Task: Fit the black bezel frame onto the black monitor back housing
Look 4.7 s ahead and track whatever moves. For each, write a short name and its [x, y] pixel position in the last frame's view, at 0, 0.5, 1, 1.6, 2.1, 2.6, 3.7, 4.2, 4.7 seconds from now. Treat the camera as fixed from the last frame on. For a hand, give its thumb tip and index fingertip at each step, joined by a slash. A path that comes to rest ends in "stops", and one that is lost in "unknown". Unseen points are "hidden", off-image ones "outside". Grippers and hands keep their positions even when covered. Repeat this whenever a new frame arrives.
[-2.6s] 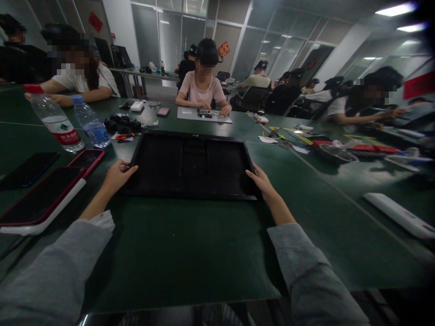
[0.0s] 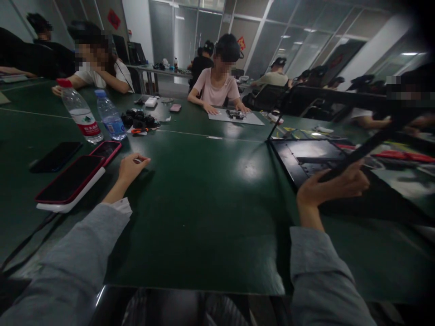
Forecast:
black rectangular bezel frame: hidden [236, 130] [200, 151] [200, 162] [200, 162] [203, 158] [209, 149] [209, 132] [210, 129]
left hand: [149, 161]/[145, 162] [149, 152]/[143, 148] [148, 155]/[145, 155] [148, 163]/[146, 160] [162, 166]/[158, 156] [170, 174]/[163, 173] [168, 170]/[164, 167] [166, 162]/[159, 160] [164, 161]/[158, 159]

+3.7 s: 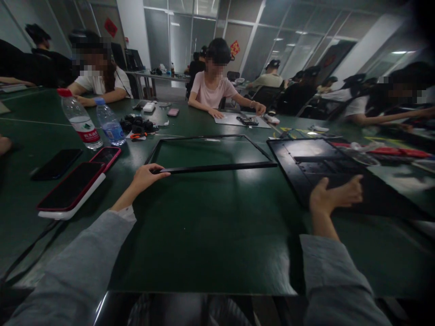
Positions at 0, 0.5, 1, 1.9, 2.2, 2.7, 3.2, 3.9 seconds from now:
black rectangular bezel frame: [207, 152] [207, 136] [208, 133] [207, 153] [209, 154] [204, 158] [207, 160] [211, 166]
black monitor back housing: [326, 170] hidden hidden [208, 160] [208, 160] [208, 160] [208, 161] [211, 167]
left hand: [168, 174]/[164, 171] [165, 167]/[159, 165] [164, 166]/[157, 164] [170, 175]/[163, 171] [171, 182]/[164, 177] [171, 184]/[164, 181] [154, 164]/[149, 160] [157, 167]/[151, 166]

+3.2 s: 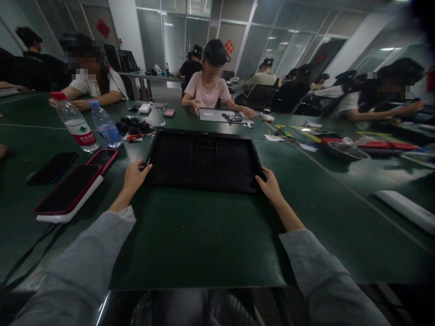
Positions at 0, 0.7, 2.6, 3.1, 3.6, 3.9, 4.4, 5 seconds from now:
black rectangular bezel frame: [204, 159] [207, 165] [304, 161] [280, 146] [253, 129] [208, 137] [196, 157] [196, 164]
black monitor back housing: [204, 160] [208, 165] [302, 162] stops
left hand: [151, 165]/[146, 161] [154, 167]/[148, 166] [140, 165]/[138, 166] [142, 165]/[138, 166] [144, 159]/[140, 157] [147, 155]/[147, 157] [145, 166]/[145, 168] [148, 169]/[145, 169]
right hand: [253, 176]/[259, 167] [258, 170]/[259, 168] [319, 180]/[347, 169] unknown

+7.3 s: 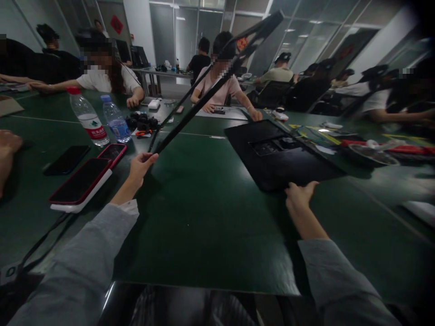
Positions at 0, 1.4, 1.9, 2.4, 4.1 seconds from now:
black rectangular bezel frame: [200, 95] [218, 152] [215, 154] [212, 155] [210, 162]
black monitor back housing: hidden [215, 155] [215, 155] [213, 156] [210, 163]
left hand: [160, 154]/[152, 157] [177, 176]/[174, 171] [166, 161]/[163, 155] [158, 162]/[155, 157] [158, 159]/[153, 162]

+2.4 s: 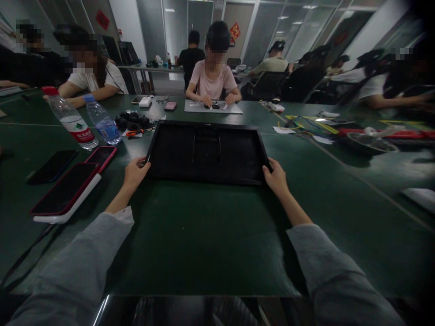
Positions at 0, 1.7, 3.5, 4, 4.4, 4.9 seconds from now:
black rectangular bezel frame: [207, 152] [204, 160] hidden [330, 134] [280, 136] [213, 139]
black monitor back housing: [207, 153] [204, 161] hidden [323, 157] stops
left hand: [150, 163]/[147, 157] [149, 160]/[145, 163] [142, 158]/[143, 157] [142, 159]/[143, 157] [142, 155]/[139, 151] [143, 152]/[144, 160]

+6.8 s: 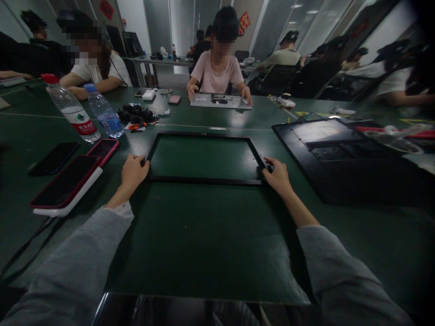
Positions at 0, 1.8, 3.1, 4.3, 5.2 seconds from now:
black rectangular bezel frame: [205, 157] [205, 157] [210, 122] [211, 147] [209, 150]
black monitor back housing: [337, 156] [337, 156] [277, 144] [209, 148] [209, 151]
left hand: [148, 162]/[147, 159] [168, 182]/[165, 174] [161, 159]/[155, 158] [171, 179]/[164, 174] [150, 157]/[149, 156]
right hand: [263, 169]/[262, 159] [313, 169]/[328, 158] [296, 173]/[325, 164] [272, 162]/[275, 151] [272, 163]/[273, 153]

